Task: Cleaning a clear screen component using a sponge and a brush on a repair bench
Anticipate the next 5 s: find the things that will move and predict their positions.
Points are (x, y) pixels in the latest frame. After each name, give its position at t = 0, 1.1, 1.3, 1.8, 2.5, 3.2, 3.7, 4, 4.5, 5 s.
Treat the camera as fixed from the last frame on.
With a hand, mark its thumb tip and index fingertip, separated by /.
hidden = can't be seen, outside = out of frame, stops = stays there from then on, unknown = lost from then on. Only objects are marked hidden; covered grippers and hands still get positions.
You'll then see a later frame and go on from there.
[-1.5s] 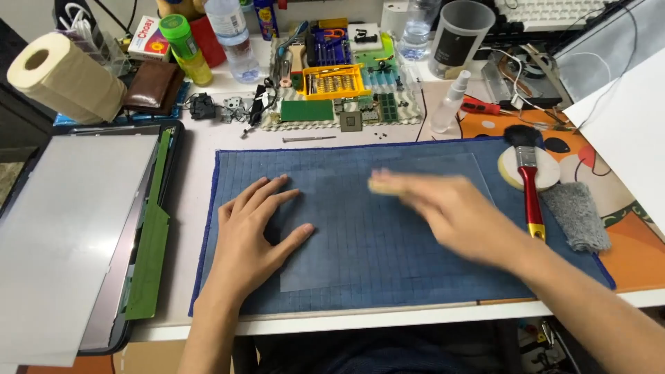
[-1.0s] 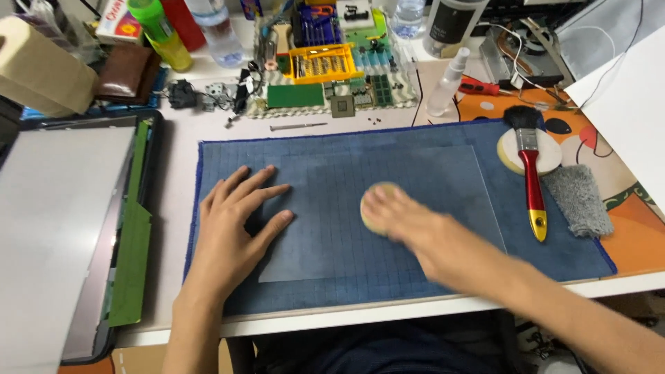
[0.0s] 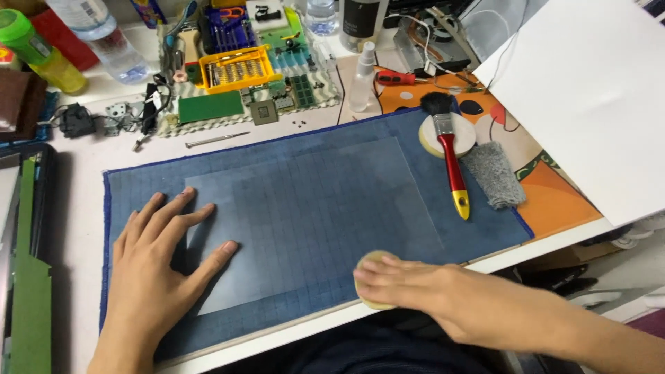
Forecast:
thin round yellowish sponge pad: (379, 279) (387, 142) (385, 162) (348, 249) (412, 244) (434, 220) (410, 205) (217, 261) (198, 277) (188, 277)
clear rectangular screen sheet: (306, 218) (306, 218) (306, 218) (306, 218) (306, 218) (308, 216) (279, 224) (288, 219) stops
left hand: (230, 251)/(213, 211) (231, 248)/(213, 211) (231, 246)/(213, 209) (224, 248)/(210, 212) (214, 255)/(182, 206) (174, 240)/(167, 213) (156, 270)/(143, 238) (159, 273)/(148, 240) (163, 330)/(147, 228) (193, 331)/(160, 219)
right hand: (419, 301)/(356, 289) (424, 166)/(377, 137) (425, 190)/(370, 156) (411, 263)/(335, 256) (482, 292)/(389, 259) (443, 225)/(427, 207) (419, 214)/(412, 195) (269, 273)/(195, 273) (187, 330)/(173, 289) (176, 319)/(152, 287)

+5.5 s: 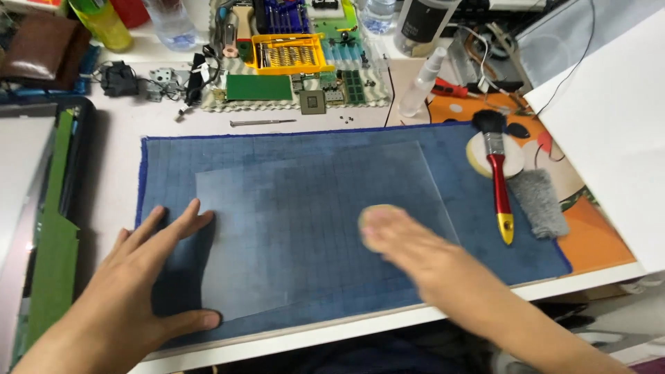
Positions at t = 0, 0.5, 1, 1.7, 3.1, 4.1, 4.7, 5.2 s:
thin round yellowish sponge pad: (381, 228) (264, 215) (405, 177) (247, 182) (260, 218) (209, 199) (214, 232) (223, 296)
clear rectangular screen sheet: (324, 224) (326, 228) (320, 235) (321, 231) (269, 247) (291, 224) (299, 229) (314, 232)
left hand: (216, 322)/(195, 200) (236, 292)/(202, 174) (235, 286)/(192, 170) (234, 256)/(184, 159) (193, 274)/(148, 172) (230, 258)/(175, 166) (214, 273)/(198, 185) (201, 228)/(214, 200)
right hand: (425, 260)/(365, 235) (271, 243)/(240, 222) (423, 204)/(396, 179) (264, 205)/(225, 192) (274, 254)/(273, 225) (211, 221)/(181, 190) (217, 257)/(184, 224) (271, 322)/(186, 306)

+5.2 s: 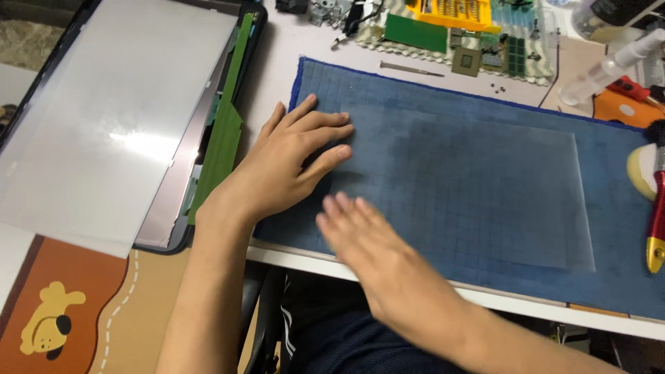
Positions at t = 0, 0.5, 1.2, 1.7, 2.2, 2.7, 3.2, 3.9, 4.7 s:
thin round yellowish sponge pad: (345, 223) (408, 97) (398, 248) (440, 104) (436, 233) (490, 111) (479, 252) (512, 173) (545, 151)
clear rectangular screen sheet: (462, 190) (464, 184) (464, 186) (471, 181) (467, 186) (451, 185) (449, 184) (444, 190) (437, 195)
left hand: (346, 154)/(354, 134) (353, 176)/(357, 129) (352, 176)/(357, 127) (402, 174)/(406, 141) (398, 175)/(400, 143) (426, 165)/(436, 129) (426, 164)/(429, 131) (464, 172)/(466, 135) (505, 200)/(507, 145)
right hand: (377, 262)/(317, 219) (411, 117)/(391, 81) (386, 299)/(364, 252) (432, 128)/(430, 82) (444, 259)/(415, 218) (489, 135)/(475, 89) (476, 291)/(443, 257) (511, 193)/(486, 160) (538, 167)/(526, 129)

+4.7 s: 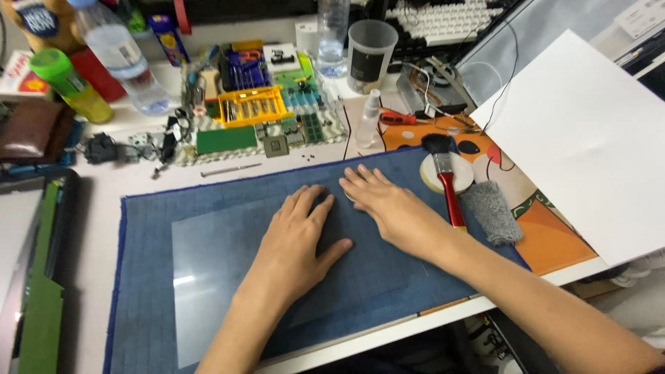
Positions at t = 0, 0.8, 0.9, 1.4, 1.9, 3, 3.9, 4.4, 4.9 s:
thin round yellowish sponge pad: (359, 191) (304, 262) (233, 303) (203, 327) (204, 327) (438, 261) (207, 289) (243, 265) (391, 223)
clear rectangular screen sheet: (293, 264) (291, 256) (285, 261) (283, 263) (297, 258) (298, 261) (304, 247) (303, 248) (301, 252)
left hand: (349, 243)/(332, 198) (191, 265)/(184, 258) (162, 283)/(153, 274) (190, 303)/(170, 267) (196, 303)/(175, 262) (193, 300)/(177, 264) (207, 326)/(185, 254) stops
right hand: (361, 206)/(339, 180) (351, 275)/(278, 276) (240, 334)/(202, 335) (237, 321)/outside (248, 337)/(178, 373) (474, 255)/(419, 268) (221, 310)/(169, 299) (264, 295)/(214, 285) (454, 259)/(376, 224)

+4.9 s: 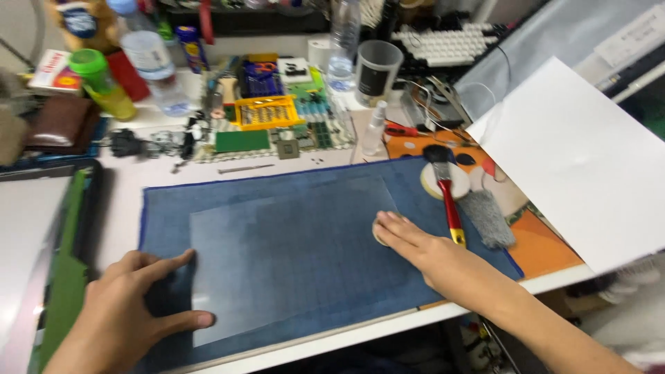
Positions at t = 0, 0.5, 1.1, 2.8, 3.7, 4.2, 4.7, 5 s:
thin round yellowish sponge pad: (389, 230) (221, 236) (378, 208) (406, 153) stops
thick round white and yellow sponge: (445, 181) (445, 181) (445, 181) (445, 181) (445, 181) (445, 181) (448, 182) (372, 215)
red and yellow handled paintbrush: (447, 194) (447, 194) (447, 194) (447, 194) (491, 177) (520, 220) (510, 216) (502, 213)
left hand: (211, 321)/(189, 254) (217, 292)/(182, 224) (215, 295)/(190, 237) (211, 270)/(194, 228) unknown
right hand: (447, 266)/(375, 229) (239, 263)/(194, 240) (419, 242)/(362, 207) (446, 123)/(435, 109) (493, 193)/(499, 174) (523, 232)/(520, 214) (427, 192)/(431, 157) (364, 239)/(346, 209)

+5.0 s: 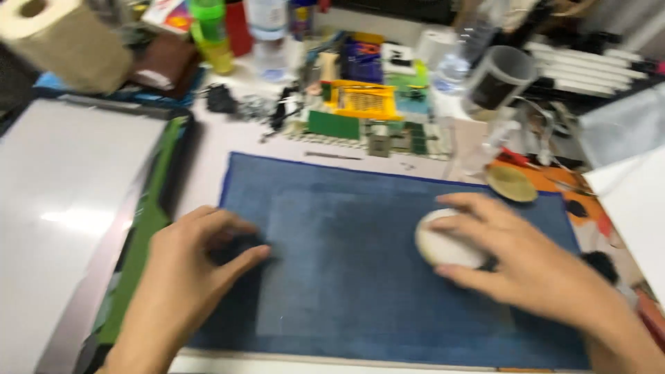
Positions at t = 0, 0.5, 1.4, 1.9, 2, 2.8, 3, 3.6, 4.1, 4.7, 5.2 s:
thick round white and yellow sponge: (451, 240) (301, 219) (314, 210) (352, 230) (347, 209) (367, 230) (393, 211) (440, 227) (446, 209) (478, 237) (439, 231)
clear rectangular screen sheet: (382, 265) (374, 266) (383, 250) (388, 253) (389, 252) (373, 265) (374, 266) (377, 264) stops
left hand: (268, 253)/(255, 241) (283, 245)/(266, 218) (256, 209)/(264, 195) (267, 215)/(267, 200) (267, 216)/(267, 201) (262, 216)/(258, 203) (264, 218)/(259, 204) (264, 218)/(262, 203) (246, 208)/(254, 199) (251, 205)/(250, 195) (249, 203)/(248, 187)
right hand: (447, 269)/(433, 230) (302, 244)/(275, 215) (316, 229)/(298, 223) (356, 242)/(333, 239) (353, 227)/(334, 222) (378, 244)/(357, 237) (397, 229)/(379, 223) (440, 242)/(420, 233) (451, 229)/(429, 220) (476, 257)/(454, 251) (450, 251)/(432, 247)

